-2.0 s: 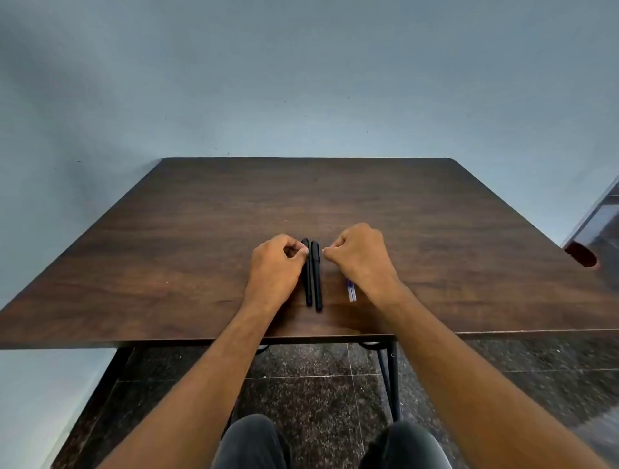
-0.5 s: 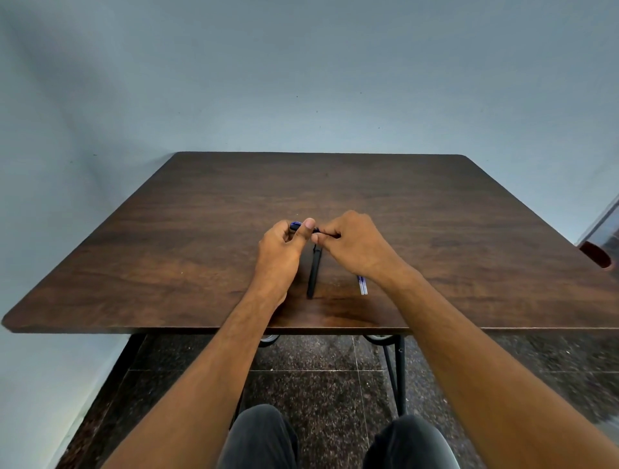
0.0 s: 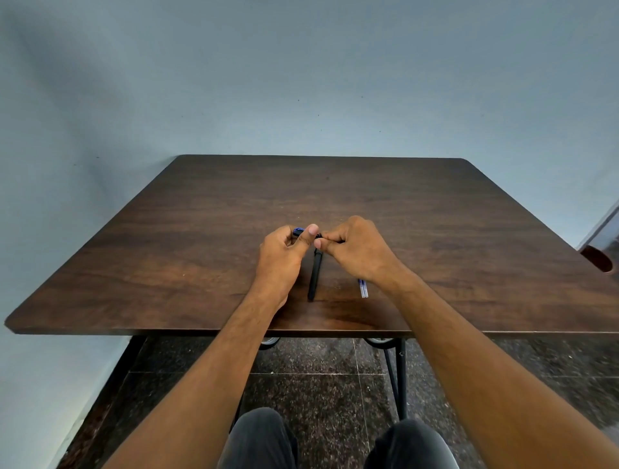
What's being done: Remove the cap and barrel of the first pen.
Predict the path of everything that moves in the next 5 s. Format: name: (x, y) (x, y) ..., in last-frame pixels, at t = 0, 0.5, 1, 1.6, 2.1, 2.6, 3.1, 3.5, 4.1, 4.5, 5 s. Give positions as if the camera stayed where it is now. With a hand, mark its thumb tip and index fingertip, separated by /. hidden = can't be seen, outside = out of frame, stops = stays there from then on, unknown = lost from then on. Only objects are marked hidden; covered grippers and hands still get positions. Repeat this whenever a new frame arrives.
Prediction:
black pen barrel: (337, 241) (335, 241) (333, 241) (333, 241) (353, 237) (345, 242) (334, 253) (339, 259) (338, 265) (333, 246) (330, 247)
black pen cap: (303, 233) (301, 232) (300, 231) (299, 229) (309, 225) (280, 224) (287, 247) (286, 257) stops
black pen grip with blue tip: hidden hidden hidden hidden (327, 234) (321, 233) (314, 241) (316, 238) (305, 230) (299, 228) (297, 227)
left hand: (313, 225)/(314, 242) (311, 224)/(311, 243) (309, 224)/(310, 242) (308, 224)/(311, 236) (314, 226)/(315, 225) (280, 213)/(281, 210) (286, 245)/(276, 245) (296, 246)/(275, 241) (304, 231)/(309, 222) (307, 217)/(301, 220) (304, 221)/(297, 224)
right hand: (315, 241)/(323, 259) (314, 239)/(321, 260) (314, 240)/(325, 261) (315, 242)/(316, 257) (337, 235)/(332, 232) (337, 244)/(335, 240) (326, 254)/(328, 251) (324, 252)/(327, 245) (315, 247)/(313, 249) (310, 242)/(308, 240) (306, 244)/(305, 239)

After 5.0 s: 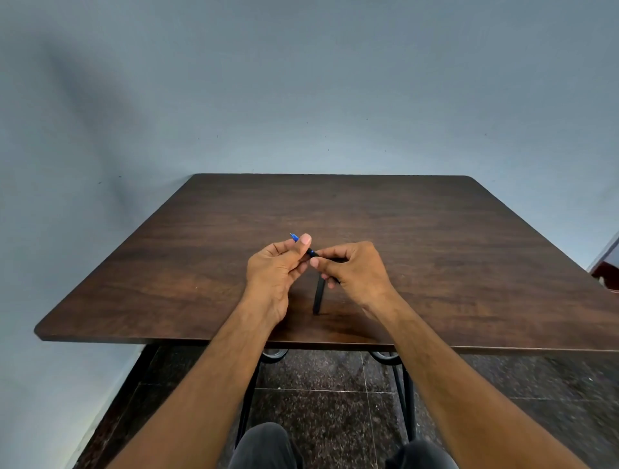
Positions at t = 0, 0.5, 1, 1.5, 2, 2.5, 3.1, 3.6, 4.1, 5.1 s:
black pen barrel: (334, 264) (330, 270) (328, 271) (330, 270) (329, 270) (329, 271) (334, 272) (335, 274) (335, 277) (333, 282)
black pen grip with blue tip: (303, 245) (301, 245) (299, 242) (300, 241) (299, 242) (298, 242) (287, 232) (281, 253) (288, 286) (286, 293)
left hand: (309, 239)/(302, 242) (306, 242)/(301, 245) (305, 240)/(302, 246) (301, 246)/(306, 235) (307, 241)/(301, 240) (299, 245)/(300, 243) (290, 233)/(290, 235) (285, 252)/(282, 254) (294, 291)/(286, 289) (300, 268)/(294, 262)

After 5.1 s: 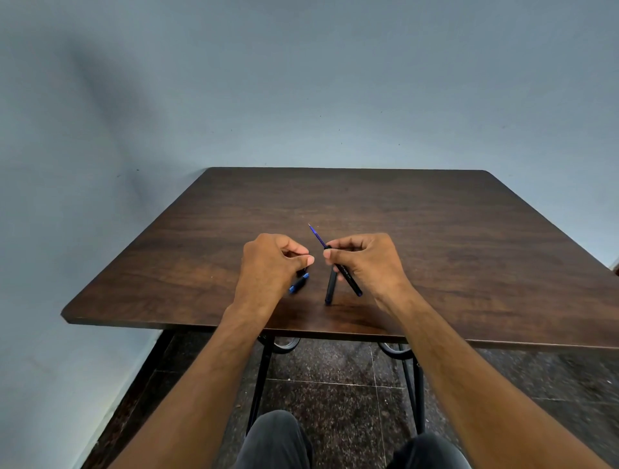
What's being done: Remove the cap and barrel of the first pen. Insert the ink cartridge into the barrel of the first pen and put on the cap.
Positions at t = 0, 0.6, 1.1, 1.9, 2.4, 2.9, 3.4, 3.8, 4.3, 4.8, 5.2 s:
black pen barrel: (345, 274) (334, 274) (337, 275) (330, 283) (323, 286) (321, 286) (332, 277) (338, 274) (346, 259) stops
blue ink cartridge: (321, 241) (320, 239) (319, 242) (266, 232) (248, 275) stops
left hand: (313, 259)/(307, 253) (316, 236)/(314, 240) (317, 234)/(314, 240) (260, 212)/(259, 219) (261, 257)/(251, 260) (260, 248)/(247, 260) (310, 250)/(298, 263) (339, 259)/(331, 257) (354, 261)/(347, 250) (357, 269)/(351, 256) (354, 268)/(347, 254)
right hand: (325, 254)/(326, 250) (320, 253)/(321, 252) (322, 254)/(323, 251) (308, 267)/(308, 257) (301, 268)/(300, 258) (297, 269)/(297, 262) (315, 254)/(316, 249) (332, 250)/(337, 249) (363, 237)/(365, 250) (385, 269)/(389, 273) (379, 267)/(387, 271)

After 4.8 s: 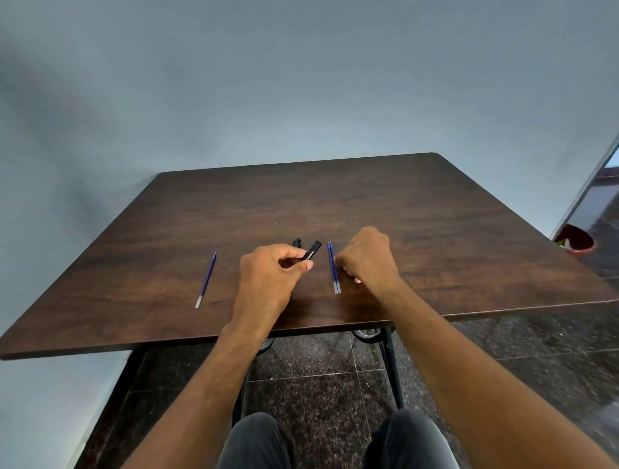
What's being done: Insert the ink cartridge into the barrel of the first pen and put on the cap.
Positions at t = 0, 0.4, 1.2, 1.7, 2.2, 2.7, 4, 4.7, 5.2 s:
black pen barrel: (305, 258) (302, 257) (295, 263) (298, 273) (293, 272) (291, 269) (287, 264) (246, 262) (231, 266)
blue ink cartridge: (336, 268) (336, 268) (341, 267) (343, 250) (335, 230) (328, 231) (301, 243) (262, 238) (247, 243)
left hand: (311, 262)/(305, 250) (309, 262)/(301, 249) (300, 266)/(292, 256) (305, 277)/(298, 265) (297, 275)/(293, 262) (295, 274)/(289, 259) (291, 267)/(285, 255) (248, 264)/(249, 250) (235, 267)/(235, 253)
right hand: (342, 258)/(346, 261) (336, 257)/(344, 260) (326, 261)/(344, 259) (342, 240)/(347, 254) (339, 224)/(342, 231) (333, 227)/(334, 233) (307, 232)/(314, 239) (289, 244)/(291, 247) (262, 274)/(256, 269)

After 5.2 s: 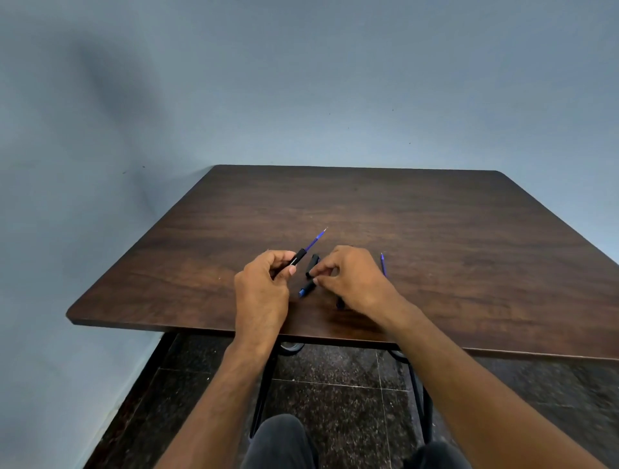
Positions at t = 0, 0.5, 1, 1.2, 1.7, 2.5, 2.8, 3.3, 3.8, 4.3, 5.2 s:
black pen barrel: (288, 265) (285, 267) (286, 270) (289, 269) (293, 269) (304, 269) stops
black pen grip with blue tip: (308, 288) (314, 279) (340, 242) (343, 240) (347, 243) (341, 253) (341, 253) (338, 253) stops
blue ink cartridge: (311, 245) (310, 247) (313, 250) (316, 251) (321, 255) hidden hidden hidden hidden hidden hidden
left hand: (291, 267)/(293, 253) (287, 268)/(292, 255) (288, 271)/(293, 259) (290, 271)/(295, 258) (293, 272)/(302, 260) (306, 271)/(315, 259) (308, 272)/(314, 259) (307, 274)/(313, 260) (310, 272)/(317, 259) stops
right hand: (316, 277)/(310, 271) (304, 283)/(305, 275) (334, 245)/(334, 243) (335, 243)/(334, 240) (338, 252)/(335, 245) (329, 261)/(327, 257) (327, 258)/(328, 261) (333, 261)/(330, 248) (328, 255)/(332, 251) (330, 251)/(335, 253) (331, 258)/(331, 252)

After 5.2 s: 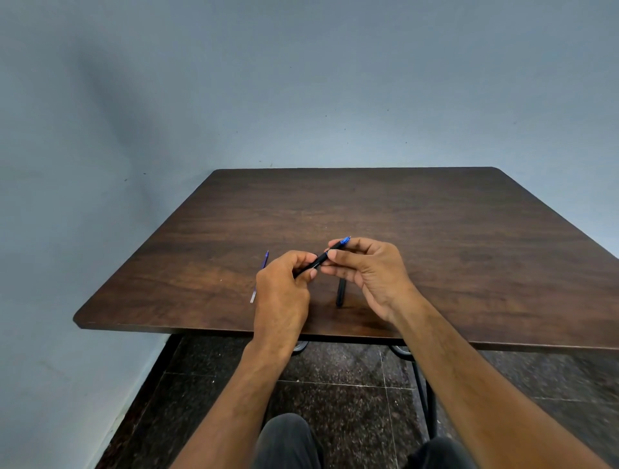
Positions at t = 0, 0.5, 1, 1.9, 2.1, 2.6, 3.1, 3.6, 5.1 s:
black pen barrel: (305, 270) (304, 270) (304, 269) (300, 269) (290, 271) (280, 277) (277, 278) (283, 278) (287, 268)
black pen cap: (312, 268) (312, 268) (312, 268) (312, 268) (312, 268) (312, 268) (308, 254) (326, 231) (315, 238)
black pen grip with blue tip: (336, 248) (335, 248) (334, 249) (329, 247) (319, 245) (298, 251) (297, 251) (303, 252) hidden
left hand: (311, 271)/(317, 257) (311, 270)/(316, 256) (310, 270)/(316, 255) (305, 271)/(310, 257) (299, 271)/(300, 256) (287, 275)/(283, 260) (286, 275)/(280, 260) (291, 276)/(287, 260) (287, 272)/(291, 256)
right hand: (330, 257)/(329, 251) (332, 255)/(329, 247) (330, 255)/(328, 244) (327, 249)/(326, 248) (319, 251)/(322, 248) (300, 258)/(310, 260) (305, 259)/(310, 258) (323, 233)/(331, 223) (312, 241)/(312, 241)

